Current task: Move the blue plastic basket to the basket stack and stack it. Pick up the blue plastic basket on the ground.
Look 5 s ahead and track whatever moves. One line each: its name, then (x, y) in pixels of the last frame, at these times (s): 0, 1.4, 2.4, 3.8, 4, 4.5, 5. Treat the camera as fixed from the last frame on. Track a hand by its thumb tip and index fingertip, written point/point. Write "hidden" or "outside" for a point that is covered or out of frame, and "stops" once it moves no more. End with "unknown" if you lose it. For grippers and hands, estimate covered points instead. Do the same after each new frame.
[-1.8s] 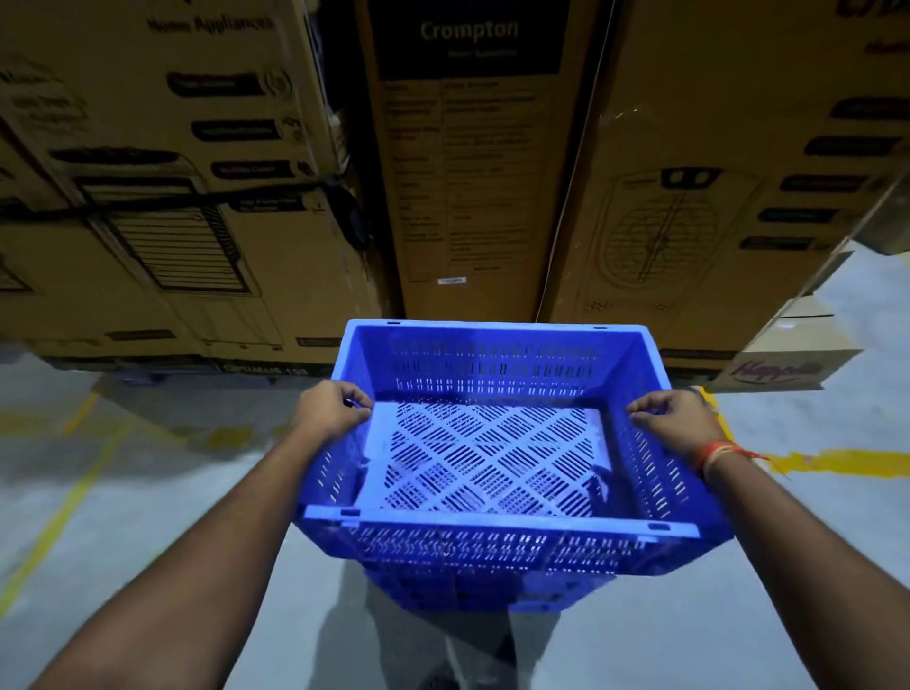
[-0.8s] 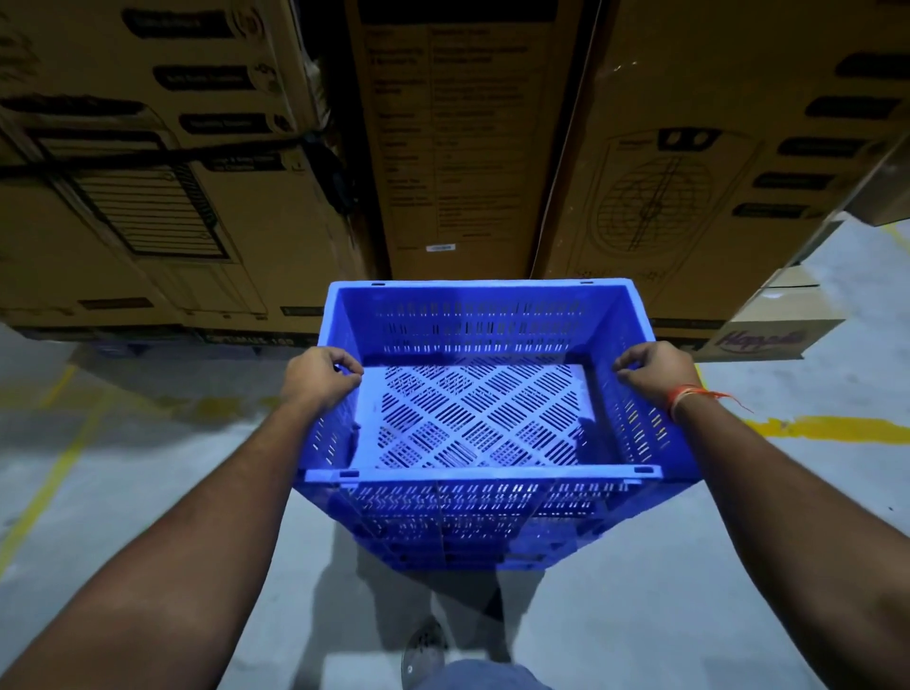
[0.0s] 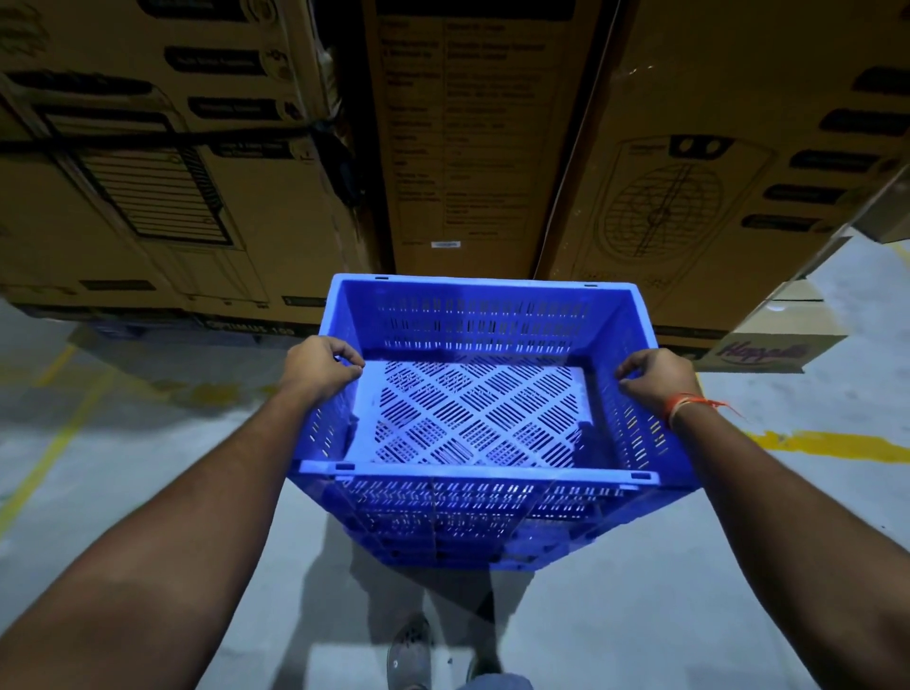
left hand: (359, 368)/(358, 368) (355, 372)/(356, 372) (504, 384)/(507, 361) outside outside outside outside
right hand: (622, 388)/(619, 383) (620, 387)/(617, 381) (678, 436)/(683, 411) outside outside outside outside

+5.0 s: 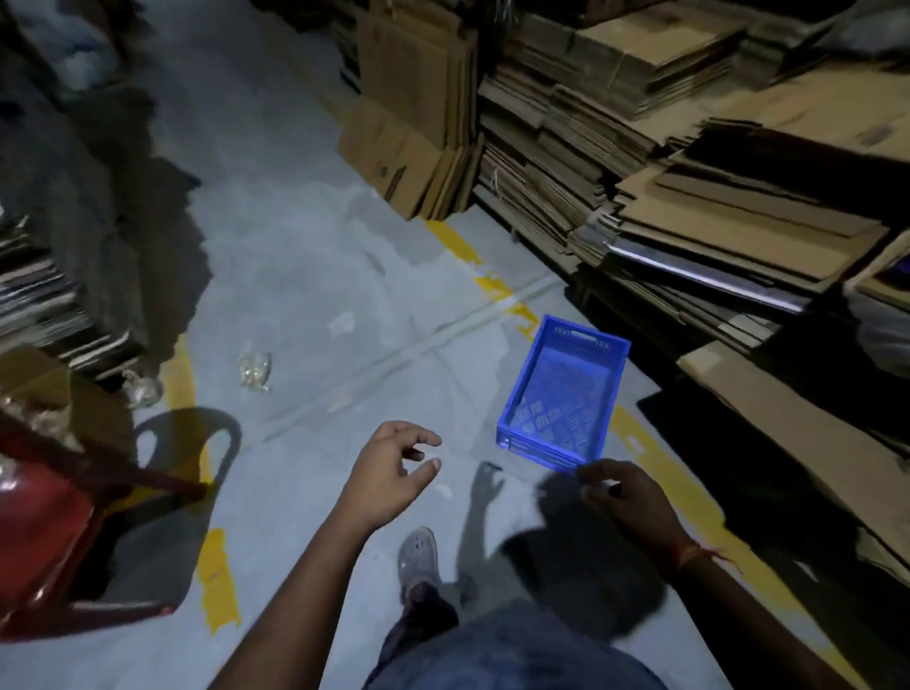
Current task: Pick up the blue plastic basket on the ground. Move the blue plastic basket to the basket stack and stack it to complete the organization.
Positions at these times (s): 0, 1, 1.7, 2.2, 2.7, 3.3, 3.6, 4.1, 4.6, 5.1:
blue perforated plastic basket: (563, 396) (563, 396) (563, 396) (560, 395) (547, 394) (522, 398) (545, 473) outside outside hidden
left hand: (436, 464)/(440, 447) (530, 226)/(541, 226) (564, 299)/(566, 301) (578, 340)/(583, 343) (574, 333)/(578, 337) (599, 318)/(600, 317) (665, 389)/(666, 390) outside outside unknown
right hand: (585, 501)/(580, 486) (555, 315)/(558, 307) (530, 370)/(541, 379) (544, 430)/(554, 439) (534, 433)/(546, 434) (452, 453)/(465, 458) (436, 540)/(445, 541) outside unknown

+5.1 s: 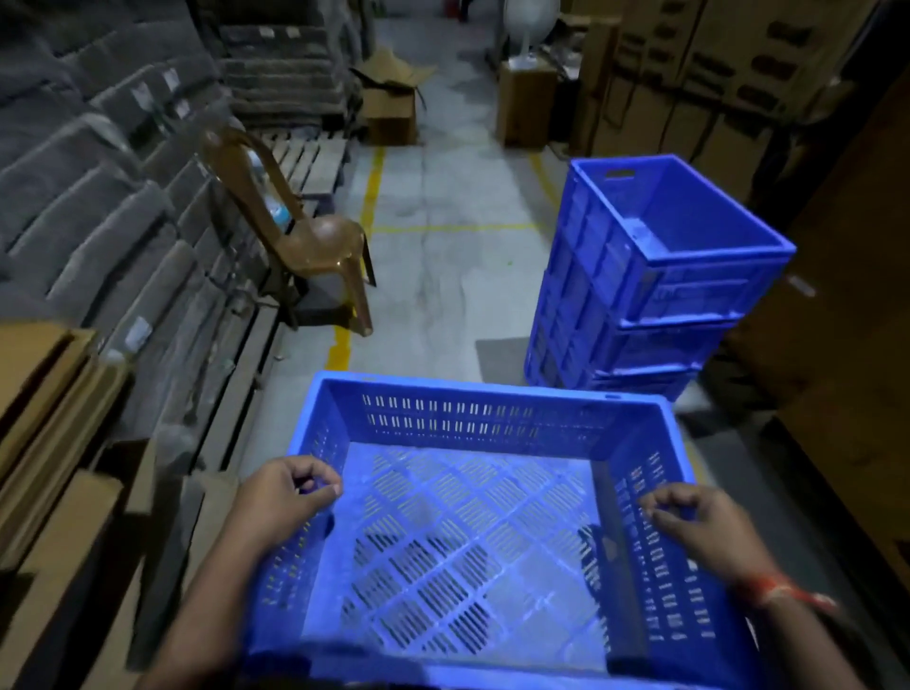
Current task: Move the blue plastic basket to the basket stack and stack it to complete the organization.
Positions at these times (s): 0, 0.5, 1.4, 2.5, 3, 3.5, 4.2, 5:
blue perforated plastic basket: (486, 538) (431, 331) (409, 225) (456, 139) (521, 126) (625, 121) (654, 134) (660, 134)
left hand: (341, 492)/(336, 489) (338, 286)/(336, 287) (380, 191)/(378, 190) (468, 102)/(466, 98) (531, 86)/(528, 82) (615, 79)/(613, 76) (645, 100)/(642, 96) (649, 102)/(649, 100)
right hand: (650, 517)/(648, 514) (535, 339)/(534, 334) (477, 264)/(477, 261) (527, 175)/(529, 181) (603, 154)/(604, 159) (726, 146)/(728, 153) (750, 172)/(755, 169) (760, 168)/(768, 166)

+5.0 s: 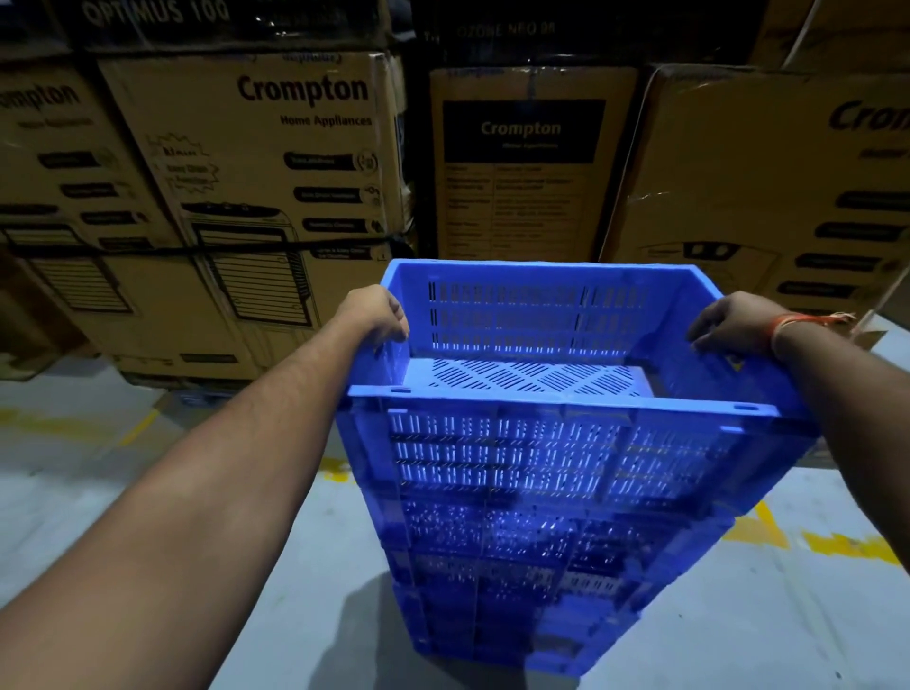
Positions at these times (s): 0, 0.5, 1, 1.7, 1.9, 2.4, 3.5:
right hand: (699, 352)/(693, 344) (696, 354)/(690, 345) (701, 355)/(695, 346) (703, 356)/(696, 349) (703, 358)/(698, 351) (709, 368)/(701, 357) (702, 357)/(694, 347)

